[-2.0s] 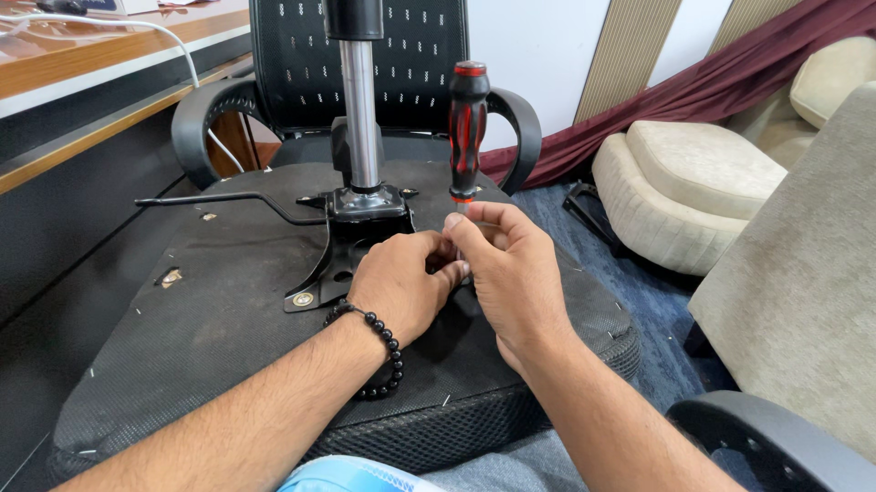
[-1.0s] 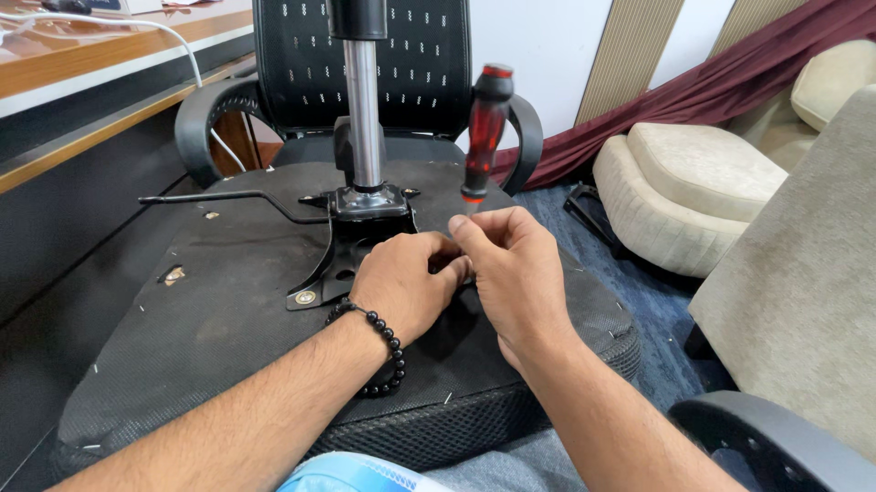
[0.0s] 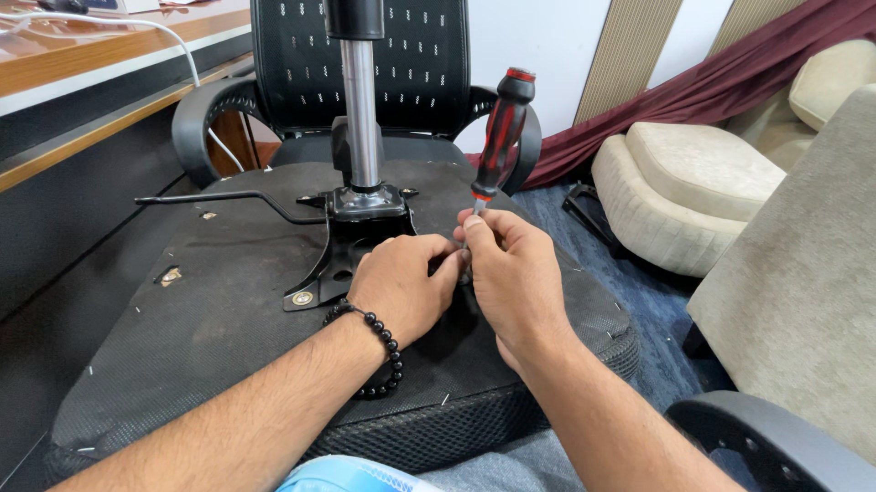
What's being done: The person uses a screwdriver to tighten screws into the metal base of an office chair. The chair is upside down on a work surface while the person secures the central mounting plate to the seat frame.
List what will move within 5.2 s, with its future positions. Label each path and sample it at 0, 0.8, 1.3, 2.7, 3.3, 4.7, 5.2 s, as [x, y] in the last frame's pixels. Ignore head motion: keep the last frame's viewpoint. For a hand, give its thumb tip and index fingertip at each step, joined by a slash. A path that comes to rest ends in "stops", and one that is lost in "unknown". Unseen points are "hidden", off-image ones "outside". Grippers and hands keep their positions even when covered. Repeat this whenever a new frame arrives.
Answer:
red and black screwdriver: [493, 167] [483, 169] [459, 164] [500, 175] [482, 169] stops
right hand: [470, 217]/[454, 219] [456, 221]/[464, 229] [457, 227]/[445, 226] [464, 220]/[476, 228] [463, 221]/[465, 212] [460, 222]/[471, 217] [468, 219]/[454, 212]

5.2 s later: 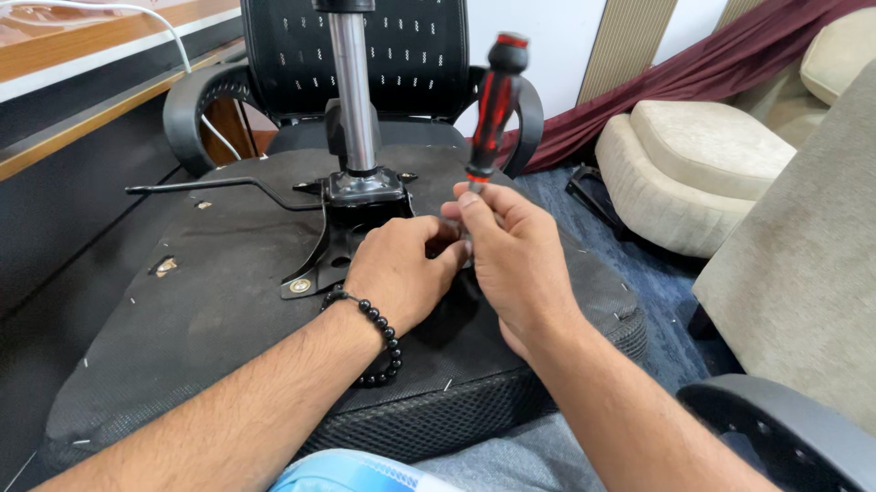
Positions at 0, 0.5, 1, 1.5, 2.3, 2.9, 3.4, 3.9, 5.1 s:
red and black screwdriver: [485, 145] [486, 144] [480, 144] [480, 140] [478, 136] [465, 139] [492, 142] [494, 140] [459, 141]
right hand: [467, 199]/[452, 193] [463, 204]/[457, 200] [454, 204]/[450, 206] [466, 197]/[450, 203] [463, 196]/[447, 196] [455, 202]/[444, 203] [461, 201]/[461, 204] [466, 199]/[459, 204] [449, 203]/[431, 197]

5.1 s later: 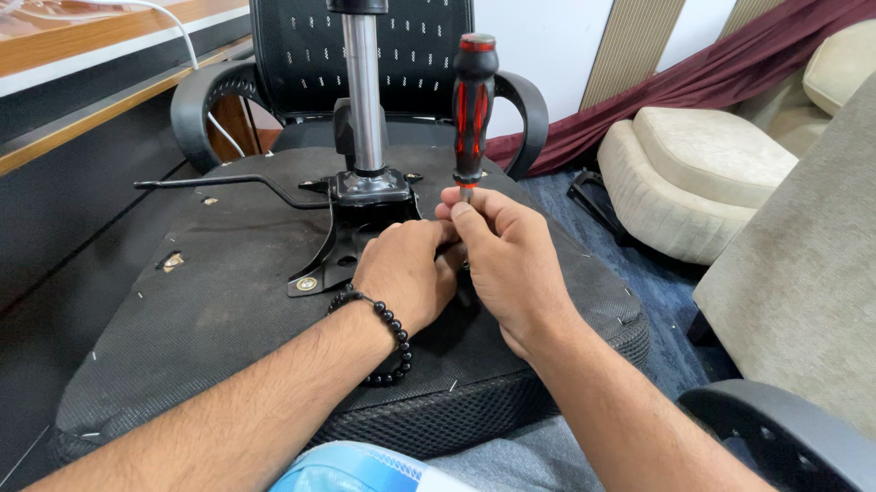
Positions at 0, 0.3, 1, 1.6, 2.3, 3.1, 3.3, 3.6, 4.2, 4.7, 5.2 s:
red and black screwdriver: [469, 145] [464, 143] [500, 147] [508, 153] [508, 154] [494, 157] [488, 160] [489, 162] [490, 157] [467, 149] [472, 152]
right hand: [457, 206]/[440, 200] [458, 205]/[445, 203] [479, 200]/[460, 191] [472, 201]/[462, 198] [470, 195]/[457, 213] [459, 203]/[467, 214] [457, 207]/[459, 215] [455, 207]/[448, 220] [461, 209]/[450, 214] [464, 208]/[455, 206] [465, 215]/[456, 210]

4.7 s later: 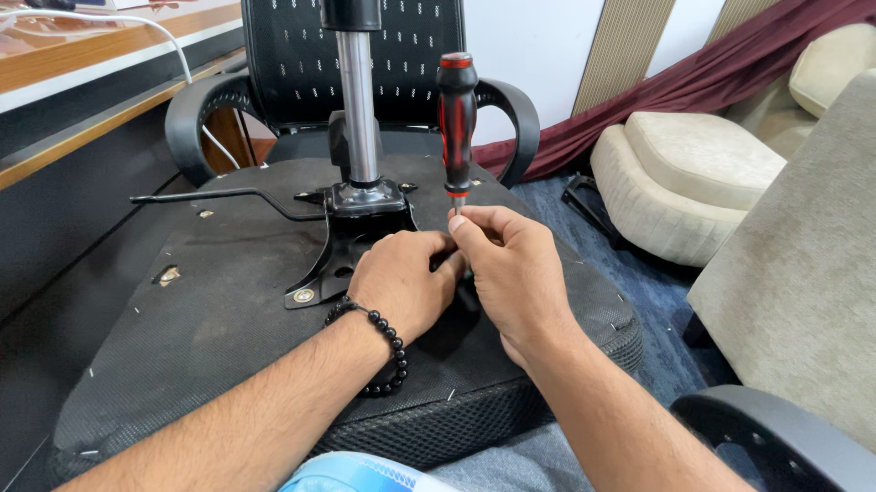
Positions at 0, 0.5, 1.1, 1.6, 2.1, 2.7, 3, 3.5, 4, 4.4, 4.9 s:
red and black screwdriver: [457, 161] [462, 164] [476, 161] [464, 165] [455, 166] [458, 165] [492, 170] [487, 166] [479, 169] [468, 165] [467, 164]
right hand: [455, 220]/[447, 217] [457, 226]/[449, 221] [460, 222]/[450, 221] [455, 223]/[445, 220] [456, 226]/[440, 222] [453, 226]/[440, 224] [458, 217]/[462, 218] [460, 220]/[466, 221] [455, 220]/[461, 223] [454, 225]/[443, 219] [456, 223]/[446, 217]

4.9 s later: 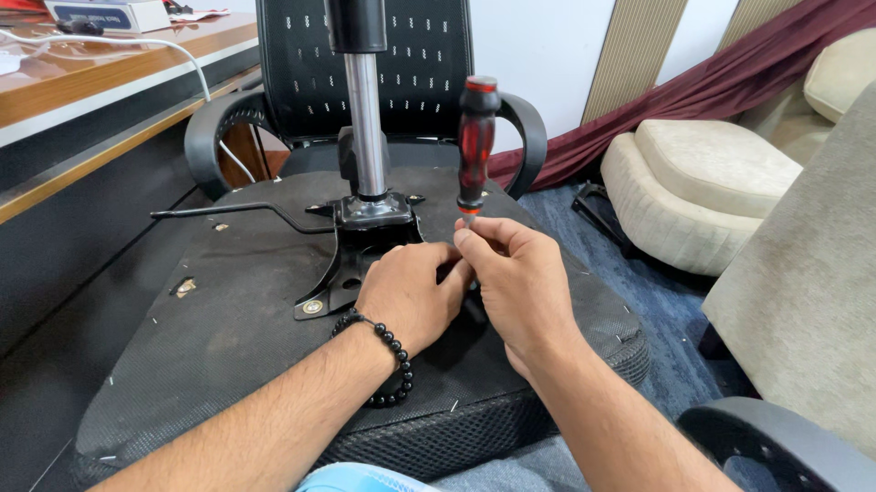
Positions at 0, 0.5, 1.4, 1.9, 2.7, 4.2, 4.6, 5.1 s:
red and black screwdriver: [472, 176] [464, 177] [491, 182] [487, 175] [501, 177] [470, 175] [507, 182] [495, 177]
right hand: [462, 234]/[452, 228] [457, 233]/[455, 234] [462, 232]/[474, 234] [467, 230]/[463, 223] [475, 225]/[466, 229] [460, 232]/[450, 228] [468, 226]/[477, 236] [470, 228]/[461, 218]

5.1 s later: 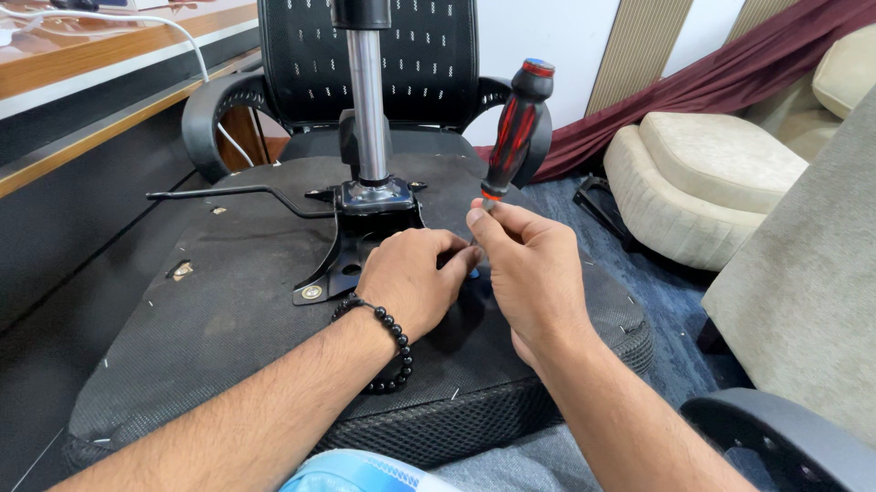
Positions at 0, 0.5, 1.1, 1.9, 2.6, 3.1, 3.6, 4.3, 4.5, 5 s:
red and black screwdriver: [502, 163] [480, 162] [508, 127] [503, 128] [518, 132] [519, 132] [490, 150] [481, 152] [475, 154] [483, 154]
left hand: [475, 255]/[467, 261] [472, 260]/[466, 258] [497, 232]/[491, 223] [505, 231]/[498, 230] [504, 240]/[490, 244] [491, 236]/[486, 231] [474, 253]/[467, 253] stops
right hand: [475, 214]/[466, 205] [466, 218]/[478, 217] [500, 193]/[488, 184] [496, 194]/[510, 180] [495, 201]/[510, 184] [496, 191]/[487, 182] [481, 203]/[465, 204] [471, 210]/[462, 203] [464, 219]/[471, 203] [476, 209]/[462, 204]

